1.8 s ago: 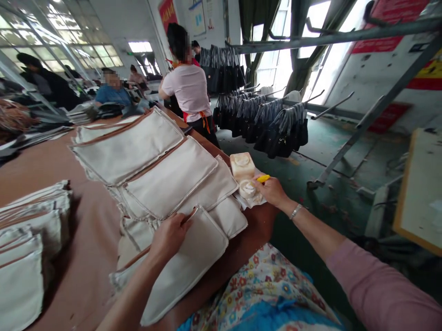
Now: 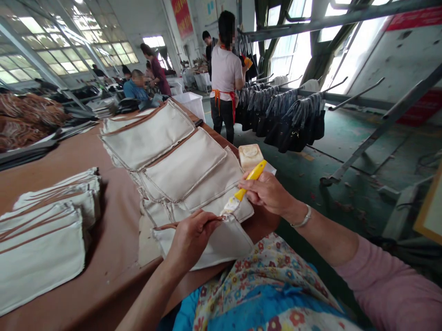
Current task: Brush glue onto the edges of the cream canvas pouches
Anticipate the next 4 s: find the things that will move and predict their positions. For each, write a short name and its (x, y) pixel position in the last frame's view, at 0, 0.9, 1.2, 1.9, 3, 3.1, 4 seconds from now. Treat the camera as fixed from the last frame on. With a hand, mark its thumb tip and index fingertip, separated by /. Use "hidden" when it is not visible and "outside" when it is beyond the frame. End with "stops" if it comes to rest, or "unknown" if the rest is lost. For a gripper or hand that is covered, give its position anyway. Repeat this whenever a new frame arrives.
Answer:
yellow-handled glue brush: (244, 188) (251, 190) (252, 191) hidden (299, 178) (291, 181) (243, 170)
cream canvas pouch: (207, 241) outside outside (11, 270) stops
cream canvas pouch: (185, 165) (185, 165) (185, 165) (195, 164) (191, 214) (195, 218) (214, 230)
left hand: (218, 221)/(221, 222) outside (38, 214)/(42, 206) (195, 146)/(192, 146) (189, 200)/(192, 198) (190, 200)/(192, 199) (221, 202)/(224, 198)

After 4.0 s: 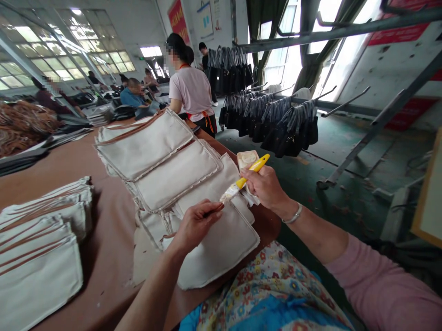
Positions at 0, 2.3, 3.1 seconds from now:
yellow-handled glue brush: (244, 179) (265, 195) (238, 193)
cream canvas pouch: (215, 244) outside outside
cream canvas pouch: hidden (165, 259) (192, 257)
left hand: (222, 213)/(225, 209) (174, 221)/(174, 219) (204, 234)/(209, 227)
right hand: (245, 168)/(248, 176) (267, 186)/(268, 192) (231, 187)/(234, 192)

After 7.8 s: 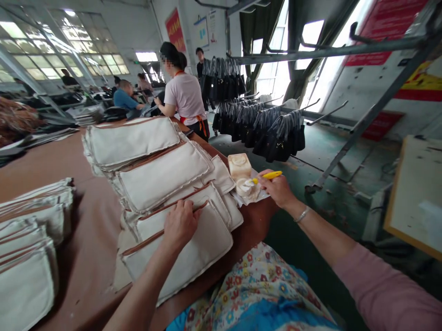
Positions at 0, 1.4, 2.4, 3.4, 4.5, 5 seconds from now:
yellow-handled glue brush: (265, 177) (237, 194) (239, 199) (264, 197) (235, 202) (250, 195)
cream canvas pouch: (181, 250) (195, 254) (197, 261) outside stops
cream canvas pouch: (190, 204) (190, 204) (190, 204) (187, 252) (194, 261) (197, 266)
left hand: (197, 211)/(192, 210) (205, 217)/(209, 217) (215, 233)/(215, 240) (193, 219)/(184, 220) (211, 230)/(214, 227) (213, 243)/(216, 242)
right hand: (259, 178)/(258, 179) (234, 188)/(235, 192) (238, 193)/(242, 195) (265, 190)/(270, 196) (237, 193)/(236, 198) (243, 193)/(242, 198)

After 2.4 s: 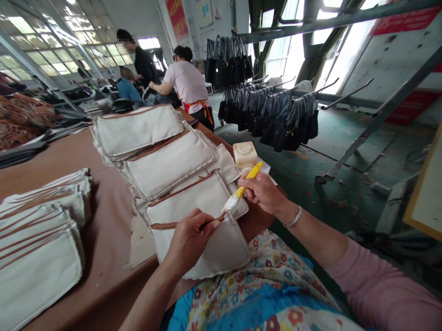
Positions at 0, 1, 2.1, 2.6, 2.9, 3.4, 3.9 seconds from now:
yellow-handled glue brush: (243, 188) (270, 185) (239, 190) (255, 183) (247, 197) (237, 199) (235, 205)
cream canvas pouch: (204, 245) (17, 292) (17, 292) (17, 292) (17, 292) (17, 292) hidden
cream canvas pouch: (188, 200) (193, 237) (198, 246) (201, 250) (202, 249) (116, 305) hidden
left hand: (218, 221)/(219, 227) (198, 207)/(190, 208) (215, 217)/(218, 215) (217, 230)/(219, 228) (214, 231)/(213, 232) (67, 290)/(65, 295) unknown
right hand: (241, 181)/(246, 183) (271, 178)/(276, 185) (241, 181)/(240, 186) (247, 181)/(247, 186) (239, 189)/(243, 193) (232, 197)/(239, 200) (232, 199)/(239, 202)

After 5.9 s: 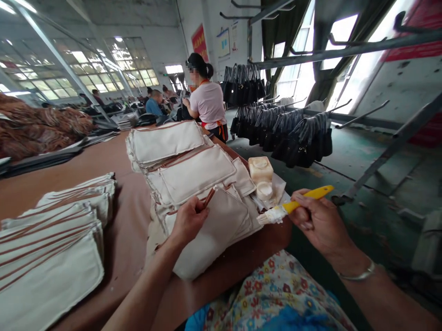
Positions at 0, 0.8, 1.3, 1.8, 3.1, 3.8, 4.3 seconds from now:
yellow-handled glue brush: (294, 205) (273, 181) (271, 206) (280, 197) (351, 175) (279, 192) (287, 190)
cream canvas pouch: (211, 230) (223, 242) (228, 250) (204, 245) (121, 245) stops
cream canvas pouch: (212, 208) (212, 208) (212, 208) (212, 208) (197, 246) (212, 246) (221, 244)
left hand: (206, 211)/(202, 211) (230, 218)/(239, 210) (236, 223)/(241, 217) (238, 240)/(242, 236) (188, 186)/(187, 206) (234, 218)/(232, 219) (231, 220)/(233, 217)
right hand: (295, 195)/(298, 201) (265, 176)/(264, 181) (268, 204)/(266, 208) (275, 194)/(275, 199) (347, 171)/(346, 174) (277, 193)/(272, 193) (283, 187)/(281, 189)

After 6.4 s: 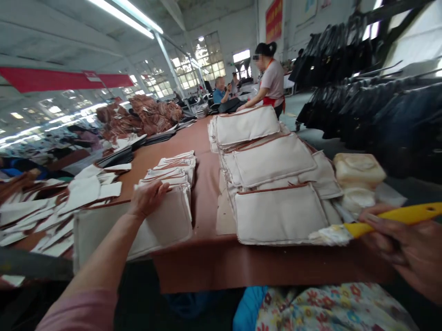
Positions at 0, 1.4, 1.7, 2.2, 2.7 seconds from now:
cream canvas pouch: (135, 230) (223, 210) stops
cream canvas pouch: (280, 215) (292, 212) (282, 222) (285, 223) (287, 228)
left hand: (166, 186)/(163, 191) (294, 190)/(289, 191) (282, 189)/(277, 190) (291, 182)/(287, 187) (297, 188)/(292, 186)

